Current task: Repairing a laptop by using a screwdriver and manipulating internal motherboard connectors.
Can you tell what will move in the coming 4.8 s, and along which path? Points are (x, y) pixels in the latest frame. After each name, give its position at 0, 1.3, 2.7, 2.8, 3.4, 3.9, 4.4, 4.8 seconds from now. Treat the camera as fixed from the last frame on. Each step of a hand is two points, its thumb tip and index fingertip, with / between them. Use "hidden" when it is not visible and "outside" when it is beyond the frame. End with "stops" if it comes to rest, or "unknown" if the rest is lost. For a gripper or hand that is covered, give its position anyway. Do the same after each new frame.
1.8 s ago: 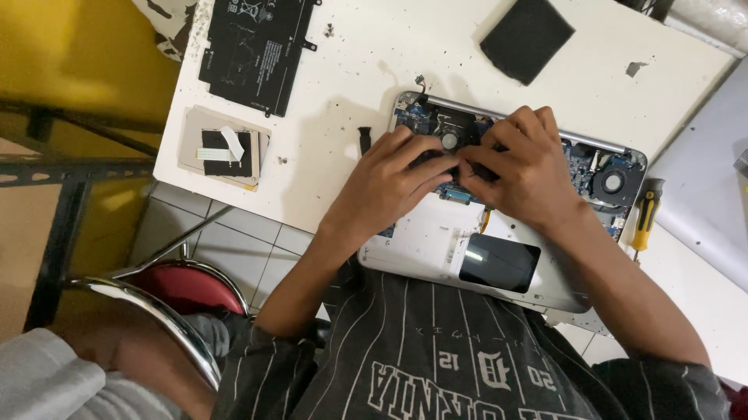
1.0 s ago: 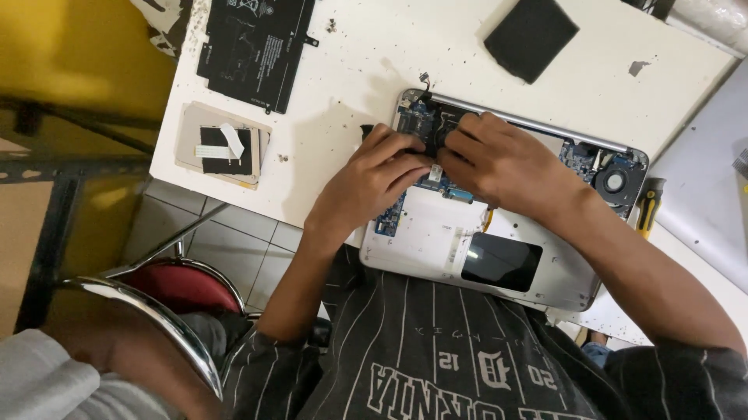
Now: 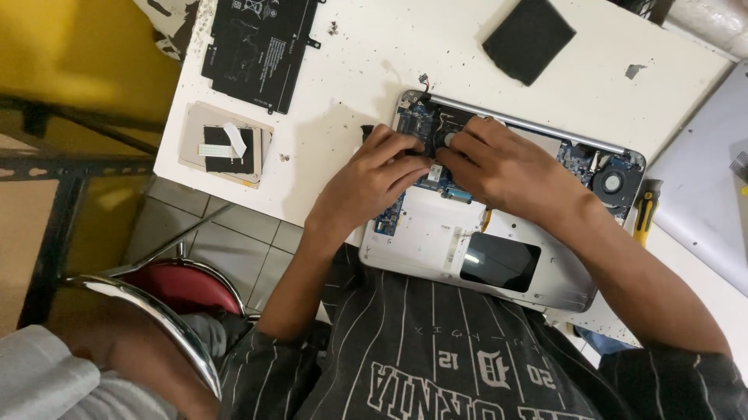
left hand: (429, 170)/(429, 164) (437, 169)/(438, 163) (435, 170)/(438, 163) (434, 170)/(434, 162) (435, 170)/(434, 162) (451, 161)/(452, 157) (435, 153)/(442, 169) (462, 172)/(458, 162)
right hand: (449, 166)/(449, 163) (449, 164)/(450, 158) (470, 158)/(461, 163) (466, 167)/(458, 168) (438, 158)/(475, 163) (440, 171)/(467, 146) (446, 176)/(474, 167) (448, 171)/(486, 178)

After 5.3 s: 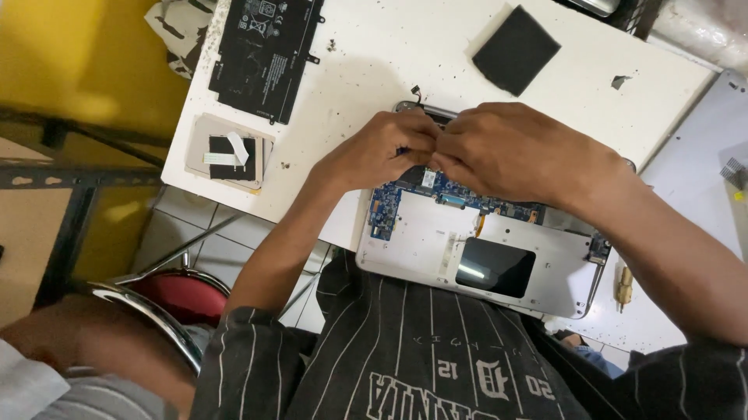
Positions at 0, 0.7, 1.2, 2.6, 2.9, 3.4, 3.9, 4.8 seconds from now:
left hand: (439, 160)/(447, 162) (430, 160)/(437, 167) (434, 157)/(439, 160) (444, 174)/(441, 164) (432, 165)/(434, 154) (394, 152)/(418, 153) (439, 185)/(441, 166) (420, 171)/(436, 163)
right hand: (438, 168)/(465, 166) (455, 159)/(460, 173) (437, 166)/(459, 165) (440, 163)/(461, 166) (460, 165)/(462, 164) (451, 158)/(461, 162) (473, 152)/(505, 170) (589, 125)/(589, 114)

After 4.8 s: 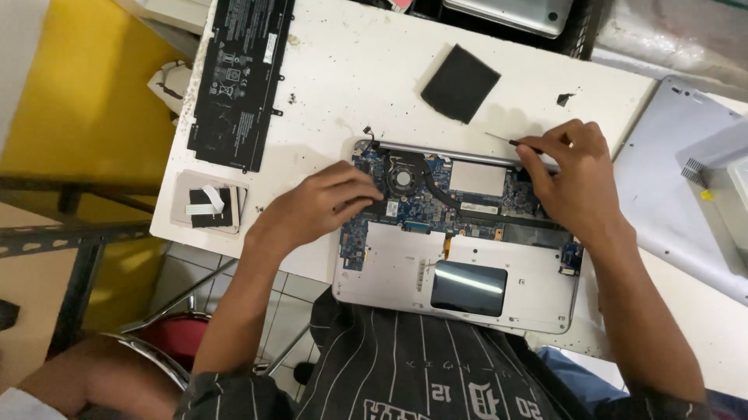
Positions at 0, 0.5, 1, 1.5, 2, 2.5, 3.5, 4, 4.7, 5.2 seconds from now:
small black-handled precision screwdriver: (512, 142) (498, 135) (495, 141) stops
left hand: (369, 207)/(382, 198) (366, 197)/(380, 201) (388, 208)/(384, 194) (374, 208)/(373, 189) (363, 208)/(381, 201) (358, 204)/(380, 200) (395, 199)/(395, 194) (396, 197)/(394, 193) (394, 205)/(395, 203) (389, 207)/(394, 206)
right hand: (523, 149)/(522, 140) (505, 144)/(505, 132) (418, 209)/(419, 188) (390, 204)/(386, 201) (389, 203)/(393, 201) (395, 197)/(389, 195) (399, 204)/(396, 197) (398, 195)/(398, 190) (400, 195)/(399, 189) (402, 199)/(408, 194)

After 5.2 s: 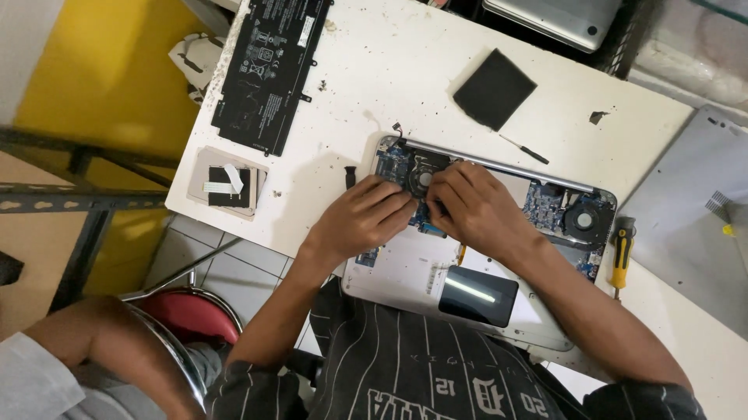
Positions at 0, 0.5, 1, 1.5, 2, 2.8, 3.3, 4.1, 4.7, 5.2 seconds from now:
left hand: (411, 205)/(417, 205) (419, 204)/(427, 203) (430, 206)/(420, 212) (425, 208)/(427, 198) (433, 211)/(428, 206) (410, 209)/(414, 211) (410, 208)/(412, 205) (419, 205)/(418, 198) (418, 210)/(416, 209) (409, 203)/(412, 200)
right hand: (425, 199)/(432, 194) (426, 197)/(431, 191) (429, 202)/(435, 193) (433, 203)/(433, 191) (551, 292)/(552, 222) (420, 207)/(422, 199) (423, 200)/(427, 191) (423, 202)/(423, 200) (418, 203)/(413, 202) (409, 199)/(408, 194)

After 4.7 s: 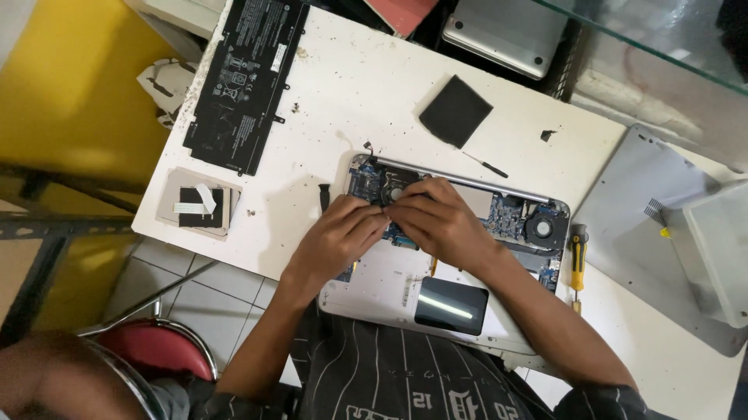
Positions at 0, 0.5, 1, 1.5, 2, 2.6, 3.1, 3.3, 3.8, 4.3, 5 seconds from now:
left hand: (393, 223)/(390, 221) (384, 217)/(386, 213) (383, 211)/(375, 209) (389, 215)/(386, 212) (391, 211)/(388, 208) (387, 209)/(384, 208) (386, 211)/(382, 208) (385, 209)/(381, 208) (380, 214)/(377, 217) (383, 212)/(376, 218) (384, 213)/(388, 216)
right hand: (392, 216)/(387, 215) (383, 212)/(382, 208) (383, 211)/(382, 209) (387, 217)/(385, 212) (398, 206)/(398, 198) (397, 209)/(399, 205) (387, 208)/(389, 205) (389, 210)/(392, 204) (395, 219)/(398, 214) stops

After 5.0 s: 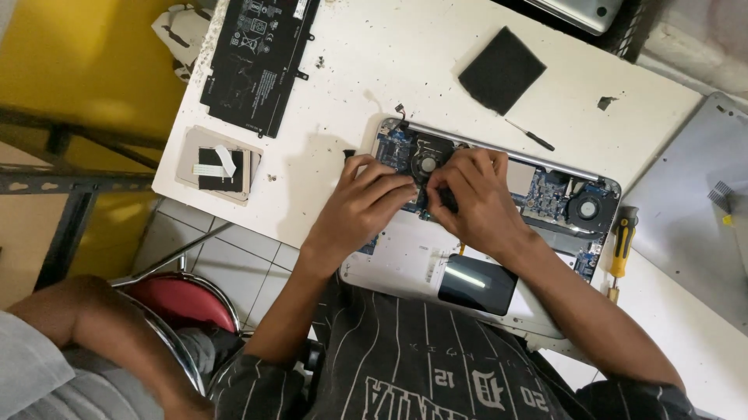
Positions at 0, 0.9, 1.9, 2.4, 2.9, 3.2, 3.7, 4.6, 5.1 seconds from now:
left hand: (415, 188)/(419, 192) (419, 190)/(422, 189) (417, 189)/(418, 192) (421, 188)/(422, 182) (415, 186)/(420, 177) (415, 186)/(417, 180) (419, 188)/(414, 183) (416, 182)/(408, 187) (424, 172)/(422, 182)
right hand: (431, 187)/(432, 184) (427, 194)/(426, 187) (427, 193)/(426, 188) (427, 192)/(427, 184) (432, 189)/(431, 192) (421, 187)/(425, 188) (419, 183)/(428, 183) (429, 200)/(430, 199) (432, 204)/(431, 200)

